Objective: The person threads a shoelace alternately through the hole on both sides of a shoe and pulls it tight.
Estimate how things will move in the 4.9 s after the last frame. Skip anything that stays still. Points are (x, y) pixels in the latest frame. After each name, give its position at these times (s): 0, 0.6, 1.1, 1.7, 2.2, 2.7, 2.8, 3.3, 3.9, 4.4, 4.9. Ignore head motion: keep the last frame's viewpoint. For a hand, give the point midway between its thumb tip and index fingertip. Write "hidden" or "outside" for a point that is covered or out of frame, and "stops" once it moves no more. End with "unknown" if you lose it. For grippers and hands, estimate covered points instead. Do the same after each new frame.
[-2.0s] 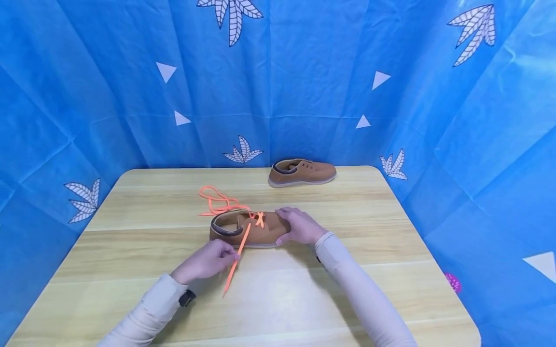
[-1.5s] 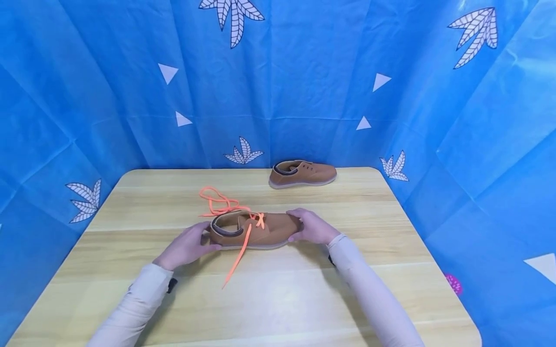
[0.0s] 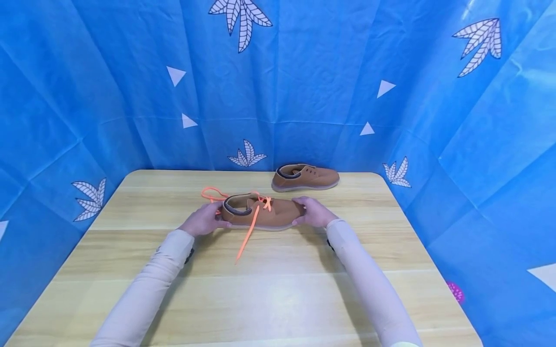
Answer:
brown shoe: (305, 178) (305, 178) (304, 179) (290, 180) (269, 186) (266, 186) (266, 186) (260, 168) (257, 227) (261, 248) (265, 237)
left hand: (228, 216) (215, 214) (217, 197) (219, 188) (226, 186) (226, 188) (226, 187) (222, 171) (217, 234) (221, 253) (229, 242)
right hand: (288, 211) (304, 195) (332, 174) (317, 176) (295, 181) (293, 182) (293, 181) (292, 165) (294, 225) (294, 246) (298, 238)

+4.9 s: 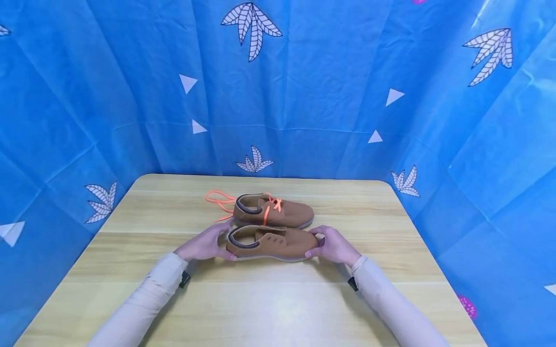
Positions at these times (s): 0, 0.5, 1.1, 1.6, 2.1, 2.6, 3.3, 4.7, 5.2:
orange shoelace: (221, 202) (221, 202) (221, 202) (221, 202) (227, 203) (211, 205) (197, 210) (279, 219) (278, 210)
left hand: (235, 247) (240, 246) (230, 240) (202, 198) (212, 200) (186, 212) (179, 203) (267, 228) (259, 231)
right hand: (304, 244) (307, 239) (306, 242) (306, 243) (306, 243) (306, 242) (305, 242) (267, 221) (279, 226)

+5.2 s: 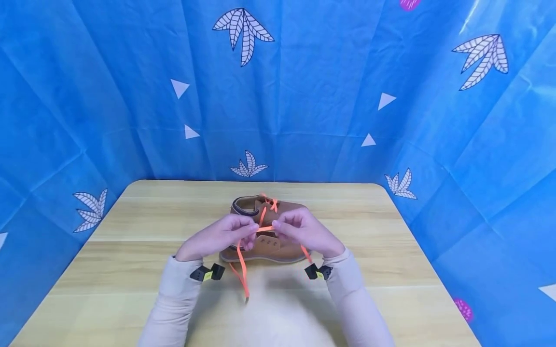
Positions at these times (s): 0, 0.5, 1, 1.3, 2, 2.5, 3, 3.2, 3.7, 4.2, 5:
orange shoelace: (264, 229) (266, 228) (269, 227) (274, 221) (271, 232) (275, 242) (278, 260) (275, 260) (274, 261) (272, 262) (270, 270)
left hand: (252, 237) (237, 239) (223, 237) (224, 229) (205, 239) (207, 240) (238, 250) (248, 254) (248, 250) (250, 249) (261, 238)
right hand: (272, 232) (294, 227) (314, 227) (319, 225) (328, 235) (331, 245) (275, 235) (253, 250) (266, 253) stops

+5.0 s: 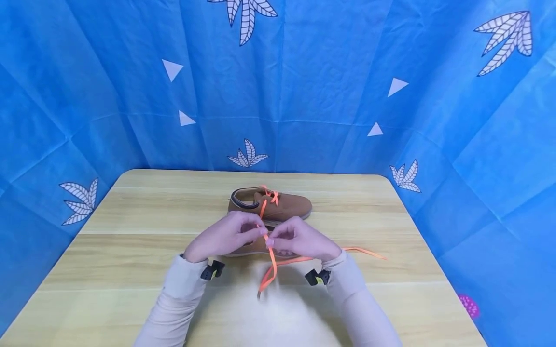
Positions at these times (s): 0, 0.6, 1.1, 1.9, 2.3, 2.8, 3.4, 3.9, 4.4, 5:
orange shoelace: (272, 270) (274, 275) (275, 274) (274, 273) (273, 273) (273, 272) (277, 268) (278, 264) (275, 258) (273, 257)
left hand: (262, 235) (264, 227) (266, 232) (269, 236) (272, 236) (273, 235) (273, 234) (273, 225) (275, 220) (269, 226)
right hand: (265, 249) (277, 254) (280, 257) (276, 257) (276, 254) (276, 253) (277, 238) (278, 241) (272, 228) (280, 219)

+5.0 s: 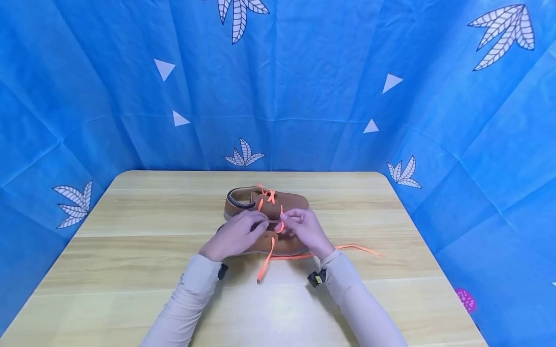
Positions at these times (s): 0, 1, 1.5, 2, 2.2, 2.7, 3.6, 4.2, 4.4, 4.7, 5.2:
orange shoelace: (269, 257) (270, 257) (269, 257) (270, 256) (269, 256) (267, 253) (267, 250) (267, 249) (271, 248) (271, 244) (270, 236)
right hand: (276, 219) (272, 226) (274, 225) (271, 217) (267, 218) (266, 206) (270, 216) (264, 206) (264, 194) (263, 181) (262, 164)

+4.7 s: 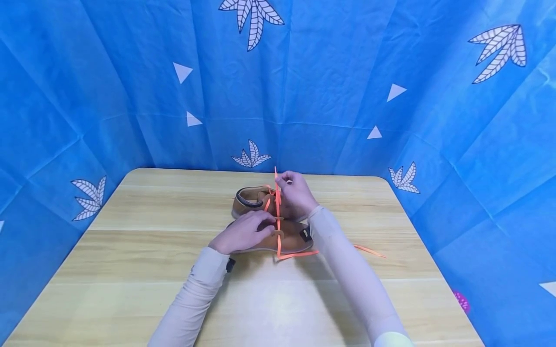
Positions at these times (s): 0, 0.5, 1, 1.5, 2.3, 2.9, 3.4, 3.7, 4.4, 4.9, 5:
orange shoelace: (279, 241) (280, 233) (278, 228) (278, 226) (277, 226) (334, 249) (279, 236) stops
right hand: (272, 181) (273, 165) (278, 151) (288, 149) (290, 149) (246, 216) (232, 296) (233, 281) (281, 208) (270, 221) (268, 229)

